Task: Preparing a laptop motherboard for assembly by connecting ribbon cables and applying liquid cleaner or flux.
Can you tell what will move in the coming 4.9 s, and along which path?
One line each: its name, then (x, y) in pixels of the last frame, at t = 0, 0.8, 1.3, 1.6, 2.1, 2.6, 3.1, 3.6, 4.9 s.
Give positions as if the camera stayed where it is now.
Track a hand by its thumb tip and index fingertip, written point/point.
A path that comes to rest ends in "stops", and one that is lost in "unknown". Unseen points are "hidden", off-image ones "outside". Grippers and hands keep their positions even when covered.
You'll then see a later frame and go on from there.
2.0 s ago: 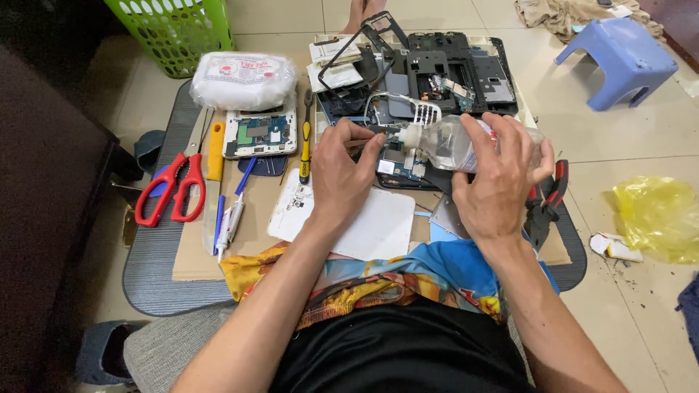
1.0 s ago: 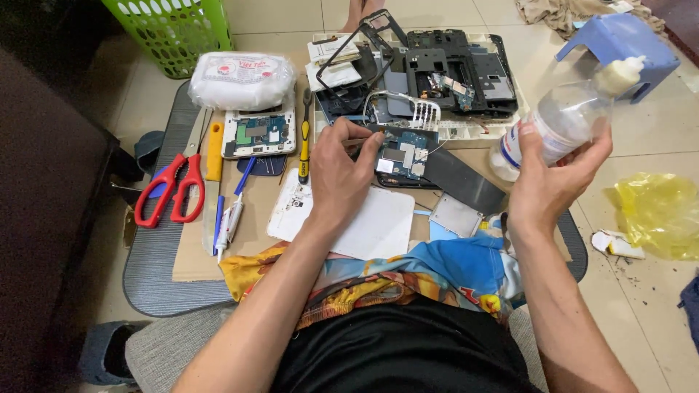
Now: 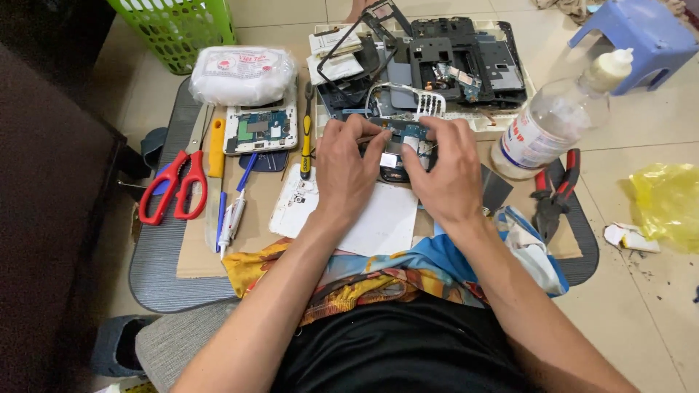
left hand: (387, 135)/(378, 137) (393, 139)/(386, 142) (398, 141)/(392, 147) (398, 143)/(390, 148) (398, 135)/(388, 144) (401, 142)/(390, 151) (398, 131)/(391, 134) (399, 133)/(393, 137) (399, 139)/(394, 142)
right hand: (408, 146)/(420, 119) (390, 159)/(409, 127) (391, 157)/(409, 127) (391, 157)/(408, 126) (389, 156)/(408, 127) (396, 155)/(408, 127) (395, 159)/(407, 129) (397, 153)/(409, 127) (396, 159)/(410, 129)

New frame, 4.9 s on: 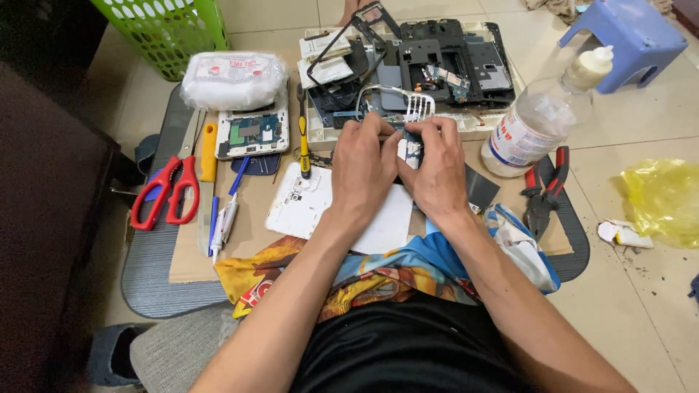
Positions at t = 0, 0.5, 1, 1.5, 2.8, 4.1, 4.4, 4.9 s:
blue circuit board: (407, 147) (408, 148) (382, 145) (378, 146) (381, 139) (381, 138) (380, 139) (375, 145)
metal tweezers: hidden hidden (324, 143) (328, 160) (336, 166) stops
left hand: (395, 137)/(391, 141) (395, 130)/(390, 127) (341, 139)/(337, 140) (341, 156)/(338, 157) (360, 163)/(354, 163) stops
right hand: (393, 158)/(407, 127) (390, 157)/(407, 128) (394, 144)/(411, 121) (371, 162)/(391, 127) (373, 161)/(373, 157) (372, 161)/(378, 162) (372, 161)/(378, 161) (373, 163)/(379, 145)

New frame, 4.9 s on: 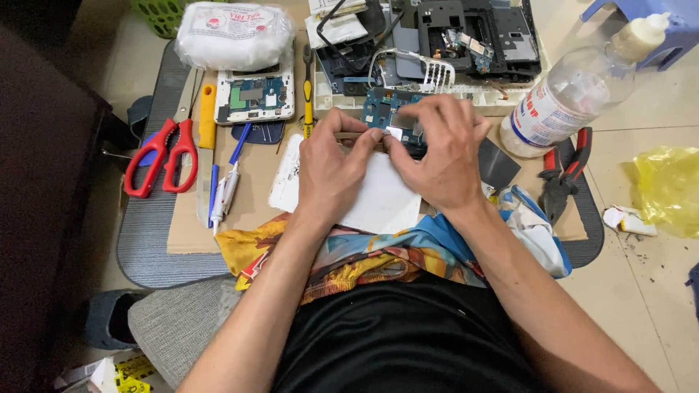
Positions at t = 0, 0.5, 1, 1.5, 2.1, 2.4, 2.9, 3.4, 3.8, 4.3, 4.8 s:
metal tweezers: (351, 135) hidden hidden hidden hidden hidden (364, 128) (352, 124) (349, 124) stops
left hand: (377, 131)/(368, 133) (397, 129)/(390, 133) (390, 128)/(387, 135) (395, 128)/(387, 136) (385, 122)/(381, 130) (381, 119)/(378, 127) (381, 121)/(376, 126) (369, 117)/(366, 121) (368, 116)/(363, 118) (366, 116)/(360, 120) (372, 115)/(364, 115)
right hand: (390, 134)/(397, 115) (394, 129)/(418, 96) (392, 130)/(419, 93) (393, 133)/(418, 93) (390, 130)/(418, 96) (391, 131)/(420, 84) (391, 134)/(421, 87) (395, 131)/(423, 84) (400, 128)/(420, 97) (388, 133)/(398, 120) (380, 132)/(395, 118)

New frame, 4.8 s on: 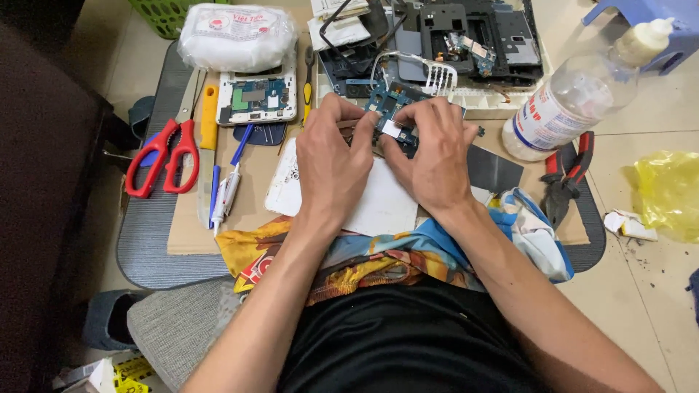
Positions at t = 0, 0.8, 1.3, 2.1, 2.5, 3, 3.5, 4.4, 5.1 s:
blue circuit board: (391, 116) (401, 106) (397, 106) (396, 105) (395, 106) (397, 105) (396, 107) (400, 107) (405, 108)
metal tweezers: (347, 124) (358, 166) stops
yellow-handled knife: (209, 144) (209, 144) (209, 144) (187, 121) (184, 120) (178, 121) (173, 115) (262, 139) (309, 100)
left hand: (372, 118)/(364, 118) (305, 121)/(304, 127) (214, 122)/(198, 116) (217, 138)/(197, 131) (213, 135)/(196, 132) (208, 133)/(193, 129) (206, 124)/(187, 125) (286, 140)/(259, 149) (311, 78)/(315, 91)
right hand: (380, 135)/(395, 121) (381, 150)/(372, 144) (393, 149)/(368, 136) (402, 134)/(389, 123) (401, 133)/(388, 125) (404, 132)/(389, 125) (403, 135)/(389, 127) (402, 134)/(389, 128) (397, 138)/(388, 131)

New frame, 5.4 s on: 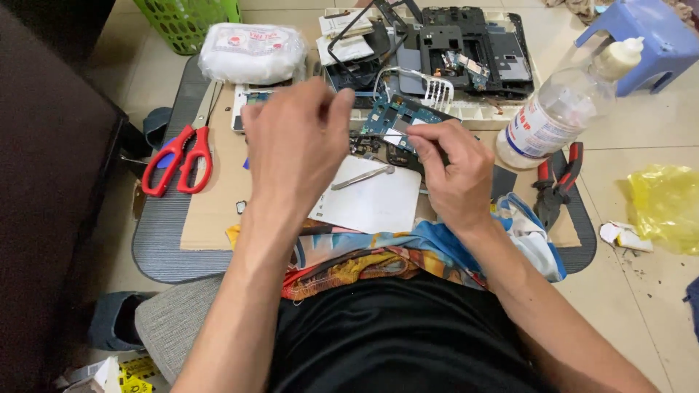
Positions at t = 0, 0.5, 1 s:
yellow-handled knife: (366, 134) (289, 153) (297, 141)
left hand: (348, 91)/(335, 122) (352, 122)/(339, 141) (357, 118)/(344, 130)
right hand: (413, 132)/(405, 130) (392, 132)/(429, 86) (388, 146)/(410, 112)

